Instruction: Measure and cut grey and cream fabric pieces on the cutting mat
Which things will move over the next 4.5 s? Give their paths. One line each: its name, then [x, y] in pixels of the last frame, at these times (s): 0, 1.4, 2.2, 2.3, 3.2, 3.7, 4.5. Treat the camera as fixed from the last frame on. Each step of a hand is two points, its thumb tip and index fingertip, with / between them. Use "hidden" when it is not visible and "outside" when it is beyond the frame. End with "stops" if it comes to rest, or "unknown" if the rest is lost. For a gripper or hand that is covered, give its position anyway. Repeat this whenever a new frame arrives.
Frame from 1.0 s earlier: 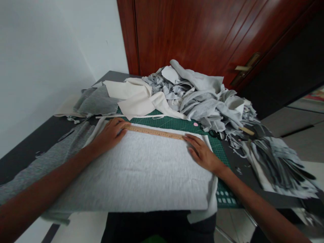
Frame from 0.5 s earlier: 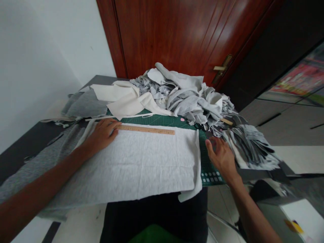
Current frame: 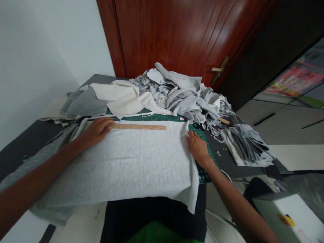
wooden ruler: [134, 126] [143, 128] [129, 135] [130, 135] [174, 151] [175, 146] [179, 144]
left hand: [112, 127]/[116, 124] [127, 128]/[131, 128] [122, 127]/[122, 127] [123, 127]/[123, 128] [180, 133]/[175, 139] [176, 137]/[173, 140] [174, 139]/[175, 139]
right hand: [188, 138]/[187, 136] [186, 139]/[181, 130] [167, 127]/[167, 120] [172, 126]/[171, 119] [181, 125]/[181, 120] stops

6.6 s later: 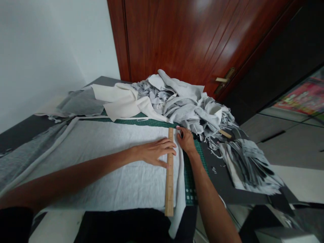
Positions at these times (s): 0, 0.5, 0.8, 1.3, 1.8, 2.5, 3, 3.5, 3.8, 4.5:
wooden ruler: [170, 168] [173, 160] stops
left hand: [170, 169]/[175, 158] [172, 159]/[175, 149] [174, 158]/[176, 149] [173, 151]/[174, 136] [173, 151]/[177, 145] [173, 153]/[174, 146] [170, 153]/[175, 146] [171, 149]/[174, 143] [172, 150]/[173, 139] [172, 150]/[172, 142]
right hand: [178, 133]/[177, 128] [178, 133]/[176, 128] [183, 128]/[179, 127] [178, 127]/[178, 126] unknown

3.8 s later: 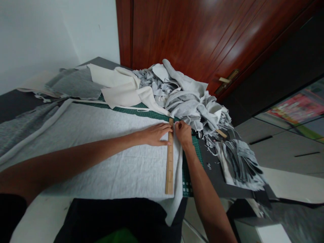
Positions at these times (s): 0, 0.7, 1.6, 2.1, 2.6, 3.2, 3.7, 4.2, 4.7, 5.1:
wooden ruler: [170, 153] [170, 153] [171, 153] [170, 153] [171, 152] [171, 151] [171, 151] [171, 151] [170, 144] [169, 142]
pink tailor's chalk: [176, 125] [173, 124] [174, 135] [174, 142] [175, 174] [188, 154] [189, 143] stops
left hand: [170, 145]/[172, 133] [171, 144]/[171, 136] [170, 145]/[171, 136] [169, 143]/[171, 136] [170, 144]/[171, 137] [171, 143]/[172, 135] [172, 144]/[172, 135] [172, 144]/[172, 134] [171, 137]/[170, 127] [171, 133]/[170, 124]

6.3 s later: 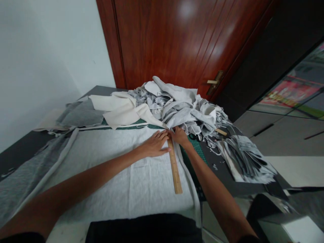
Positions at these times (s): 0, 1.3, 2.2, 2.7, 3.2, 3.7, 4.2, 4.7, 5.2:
wooden ruler: [173, 161] [174, 149] stops
light grey fabric panel: [123, 175] [122, 170] [123, 165] [122, 162] stops
pink tailor's chalk: hidden hidden hidden hidden hidden hidden [201, 169] [200, 168] [188, 164]
left hand: [171, 149]/[169, 138] [172, 140]/[170, 131] [175, 155]/[178, 155] [175, 154]/[178, 156] [175, 157]/[178, 157] [177, 161]/[179, 157] [178, 161]/[179, 158] stops
right hand: [171, 131]/[172, 129] [188, 162]/[183, 149] [193, 166]/[188, 162] [194, 165]/[189, 161] [195, 166]/[190, 161] [199, 165]/[194, 160] [204, 172]/[203, 173] [200, 166]/[199, 169] [187, 164]/[188, 169]

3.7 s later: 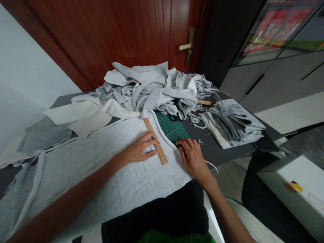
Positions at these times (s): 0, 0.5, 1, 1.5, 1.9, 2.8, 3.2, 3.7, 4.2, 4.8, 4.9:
wooden ruler: [155, 140] [154, 140] [155, 140] [154, 140] [154, 140] [154, 140] [158, 148] [161, 154] stops
pink tailor's chalk: hidden [185, 151] [184, 150] [169, 152] [166, 149] [174, 149] [175, 149] [176, 149] [170, 154] stops
left hand: [157, 151]/[159, 147] [158, 152]/[159, 147] [158, 152]/[160, 147] [159, 154]/[159, 148] [161, 157]/[159, 150] [164, 159]/[160, 150] [168, 174]/[166, 164] [172, 175]/[166, 160] stops
right hand: [181, 148]/[175, 145] [188, 153]/[188, 154] [183, 149]/[184, 152] [169, 152]/[170, 156] [164, 148]/[167, 152] [172, 149]/[176, 154] [173, 147]/[175, 153] [174, 147]/[176, 154] [169, 154]/[172, 159] stops

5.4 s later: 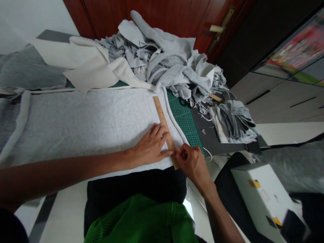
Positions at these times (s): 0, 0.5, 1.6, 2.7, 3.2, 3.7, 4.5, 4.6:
pink tailor's chalk: [178, 151] [189, 136] [181, 148] [178, 147] [177, 148] [179, 152] [192, 134] [191, 132]
left hand: [172, 152]/[168, 139] [173, 153]/[167, 138] [174, 152]/[174, 137] [173, 154]/[172, 142] stops
right hand: [176, 150]/[178, 157] [187, 134]/[187, 141] [180, 147]/[182, 154] [178, 146]/[179, 152] [178, 147]/[178, 152] [179, 151]/[180, 156] [191, 135]/[192, 142] [190, 132]/[191, 139]

